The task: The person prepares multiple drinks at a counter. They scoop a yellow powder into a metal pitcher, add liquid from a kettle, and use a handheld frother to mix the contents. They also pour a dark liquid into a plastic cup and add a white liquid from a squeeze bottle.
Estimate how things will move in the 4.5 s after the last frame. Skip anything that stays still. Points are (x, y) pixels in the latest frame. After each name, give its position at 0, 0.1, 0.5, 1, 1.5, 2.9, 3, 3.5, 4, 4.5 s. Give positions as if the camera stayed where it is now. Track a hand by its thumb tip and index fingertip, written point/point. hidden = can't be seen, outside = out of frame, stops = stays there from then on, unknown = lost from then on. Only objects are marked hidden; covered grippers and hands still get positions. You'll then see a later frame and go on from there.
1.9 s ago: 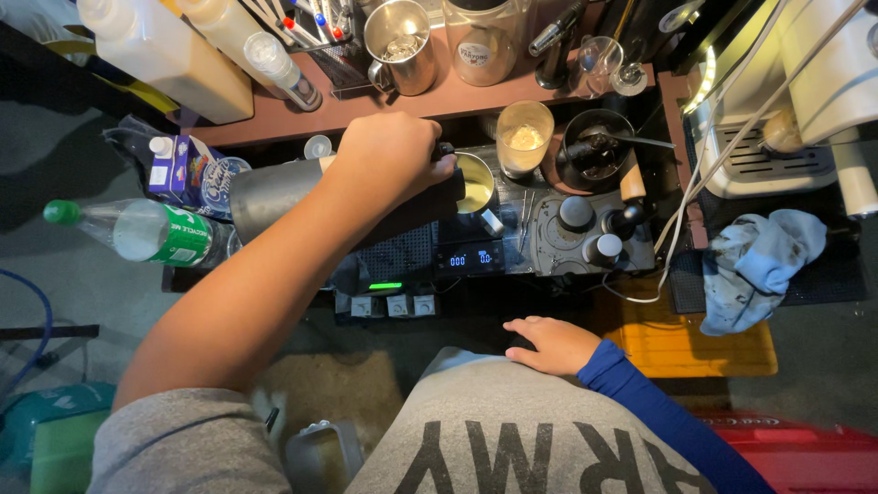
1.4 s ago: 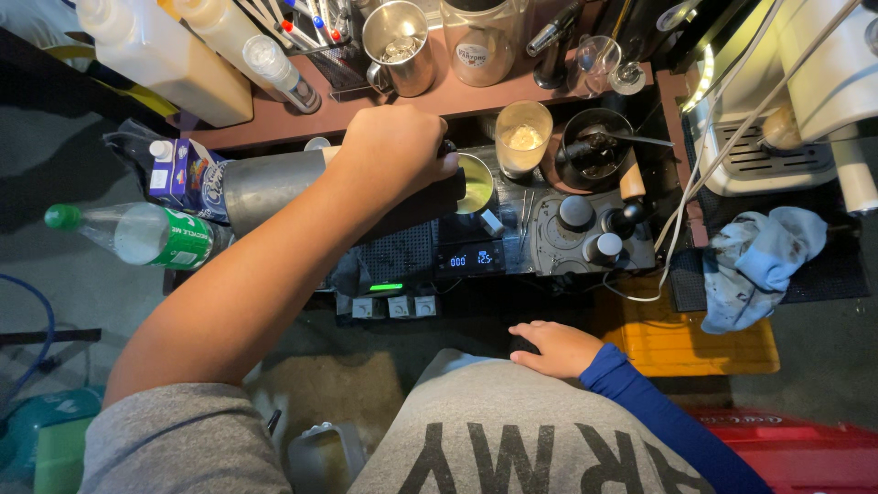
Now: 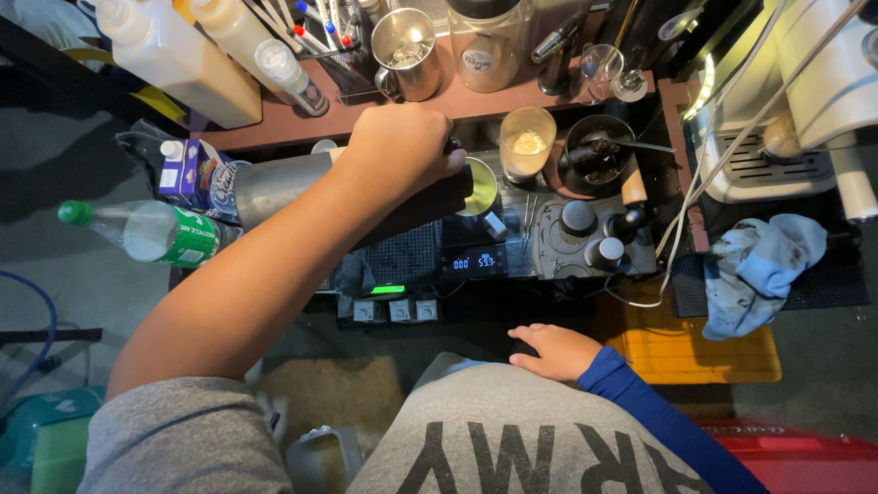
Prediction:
black insulated kettle: (350, 192) (350, 192) (360, 202) (395, 234) (379, 256) (250, 376) (239, 381) (277, 357) (378, 311) (530, 281)
metal pitcher with green mixture: (475, 189) (475, 189) (475, 189) (475, 189) (471, 194) (376, 168) stops
clear plastic cup with brown mixture: (263, 250) (263, 250) (263, 250) (263, 250) (263, 250) (263, 250) (261, 245) (437, 199) (461, 187) (461, 187)
left hand: (457, 158)/(422, 153) (457, 158)/(422, 152) (469, 161)/(421, 151) (419, 168)/(380, 175) (359, 222)/(341, 238) (195, 400)/(205, 414) (185, 408)/(195, 421) (202, 382)/(228, 384) (302, 316)/(322, 326) (453, 265)/(461, 279)
right hand: (514, 360)/(512, 332) (514, 360)/(512, 332) (515, 360)/(513, 332) (513, 255)/(509, 239) (497, 226)/(494, 238) (272, 291)/(283, 232) (259, 277)/(275, 224) (416, 227)/(444, 192) (595, 220)/(632, 187) outside

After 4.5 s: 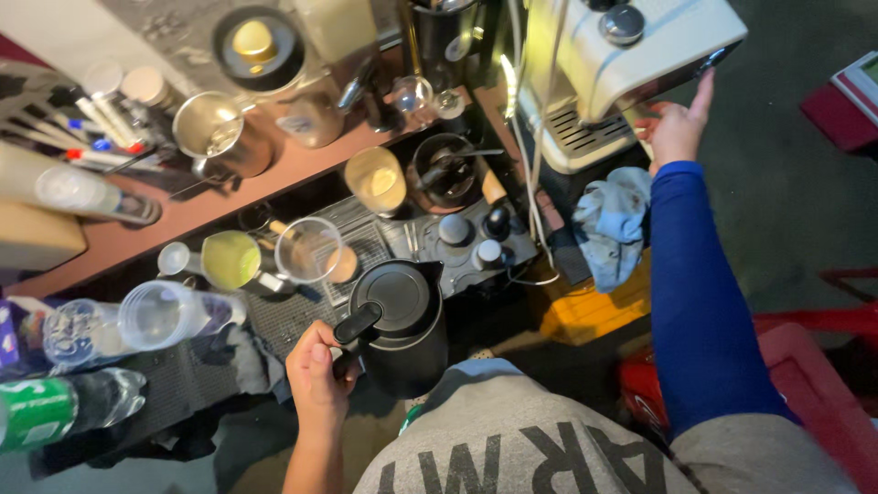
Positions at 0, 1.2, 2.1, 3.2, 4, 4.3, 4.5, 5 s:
black insulated kettle: (401, 327) (203, 362) (153, 330) (139, 309) stops
left hand: (314, 346)/(338, 349) (193, 317)/(154, 352) (266, 257)/(232, 251) (280, 249)/(244, 238) (279, 249)/(241, 234) stops
right hand: (666, 110)/(714, 68) (416, 317)/(394, 306) (428, 354)/(420, 331) (428, 355)/(421, 331) (426, 358)/(414, 328) (428, 359)/(418, 331) (431, 358)/(431, 339) (431, 359)/(429, 338)

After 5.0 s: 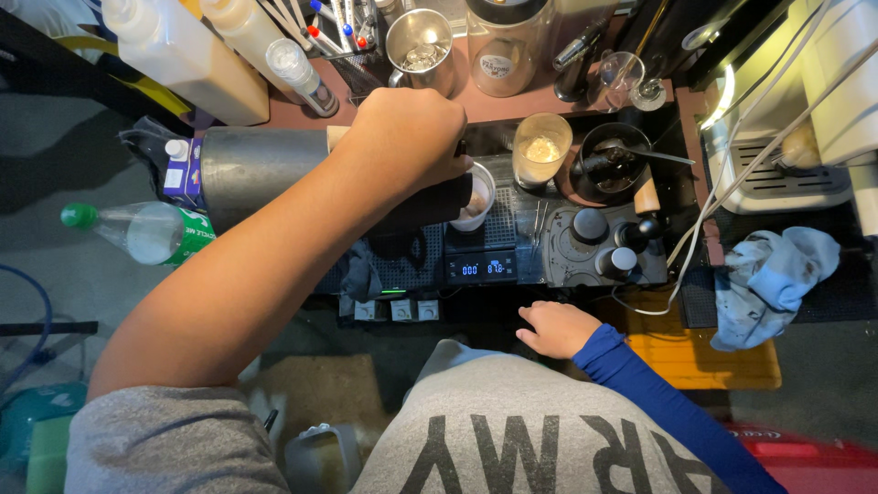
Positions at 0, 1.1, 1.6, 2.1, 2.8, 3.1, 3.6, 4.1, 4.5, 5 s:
black insulated kettle: (329, 178) (331, 184) (341, 197) (353, 220) (322, 398) (279, 413) (235, 448) (222, 448) hidden hidden
left hand: (462, 165)/(436, 140) (465, 164)/(437, 142) (472, 166)/(435, 144) (448, 152)/(409, 137) (313, 411)/(298, 409) (302, 423)/(290, 428) (256, 446)/(243, 461) (266, 396)/(273, 392) (318, 282)/(380, 242) (448, 314)/(478, 315)
right hand: (522, 333)/(524, 313) (522, 333)/(528, 318) (525, 336)/(530, 321) (533, 344)/(534, 325) (363, 398)/(345, 380) (318, 428)/(306, 414) (339, 425)/(337, 404) (315, 385)/(323, 364) (303, 371)/(262, 329) outside

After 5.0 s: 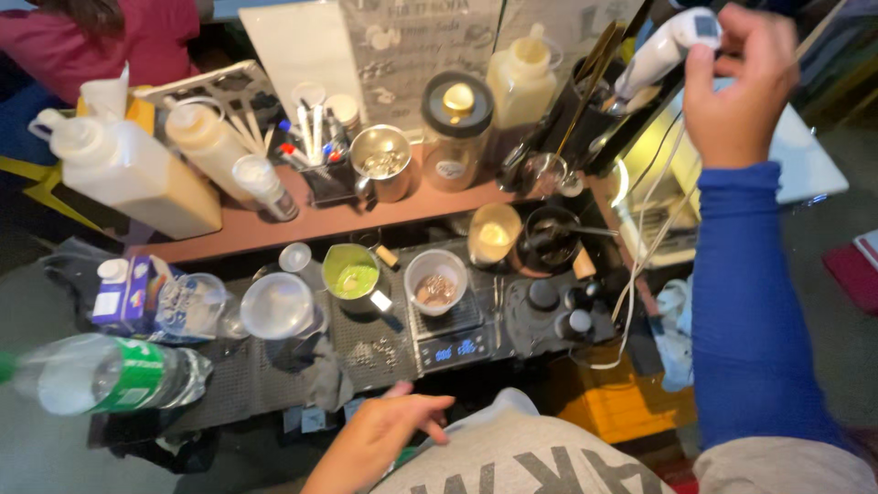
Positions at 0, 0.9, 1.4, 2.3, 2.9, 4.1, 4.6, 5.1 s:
metal pitcher with green mixture: (353, 277) (353, 277) (353, 277) (353, 277) (353, 277) (353, 277) (356, 277) (352, 303)
white handheld frother: (664, 52) (775, 40) (588, 148) (459, 259) (461, 271) (467, 273) (464, 274) (460, 273)
translucent tube frother cover: (613, 110) (667, 53) (479, 222) (428, 368) (430, 372) (420, 378) (383, 335) (351, 363)
left hand: (424, 404)/(448, 401) (449, 339)/(455, 322) (490, 247)/(466, 208) (421, 382)/(434, 340) (417, 376)/(432, 343) (415, 380)/(421, 349) (413, 336)/(407, 322) (378, 361)/(370, 361)
right hand: (702, 56)/(720, 28) (779, 44)/(795, 42) (550, 253)/(555, 205) (421, 256)/(426, 242) (424, 267)/(431, 264) (431, 272)/(436, 268) (428, 273)/(435, 269) (422, 273)/(429, 270)

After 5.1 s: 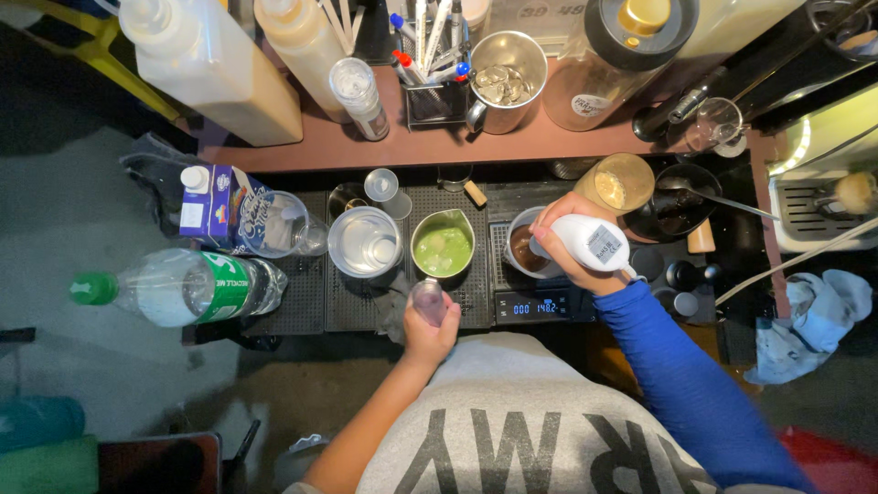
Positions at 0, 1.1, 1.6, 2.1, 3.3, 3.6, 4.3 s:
metal pitcher with green mixture: (443, 247) (451, 252) (448, 223) (435, 207) (439, 222) stops
translucent tube frother cover: (428, 302) (424, 302) (429, 280) (421, 262) (471, 356) (522, 336) (528, 333)
left hand: (456, 305)/(447, 304) (448, 300)/(439, 304) (453, 277)/(441, 277) (445, 259)/(434, 260) (492, 349)/(481, 315) (525, 340)/(533, 279) (517, 335)/(544, 280)

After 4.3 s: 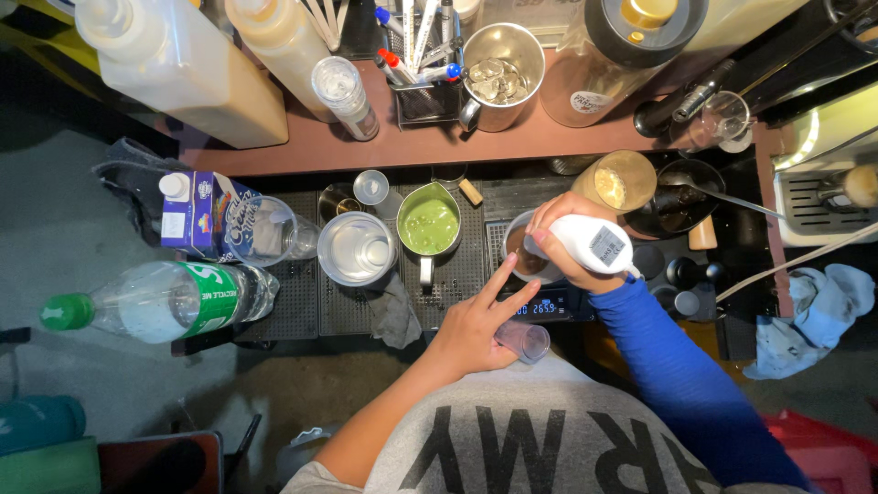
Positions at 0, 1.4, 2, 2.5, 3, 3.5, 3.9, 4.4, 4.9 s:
white handheld frother: (584, 243) (583, 258) (586, 247) (601, 254) (589, 257) (593, 259) (601, 258) (639, 268) (736, 295)
translucent tube frother cover: (520, 340) (319, 342) (410, 343) (473, 264) (478, 263) (480, 251) (476, 252) (476, 250) (381, 289)
stacked clear plastic cups: (357, 250) (266, 303) stops
left hand: (510, 341)/(536, 286) (325, 357)/(301, 331) (420, 359)/(408, 338) (511, 270)/(494, 241) (515, 266)/(507, 235) (514, 255)/(510, 228) (511, 252)/(505, 228) (513, 251)/(504, 226) (392, 290)/(360, 266)
right hand: (536, 234)/(543, 232) (535, 249)/(541, 247) (538, 235)/(546, 231) (550, 240)/(559, 238) (539, 244)/(547, 242) (544, 251)/(549, 247) (547, 247)/(556, 245) (574, 256)/(580, 247) (673, 264)/(681, 244)

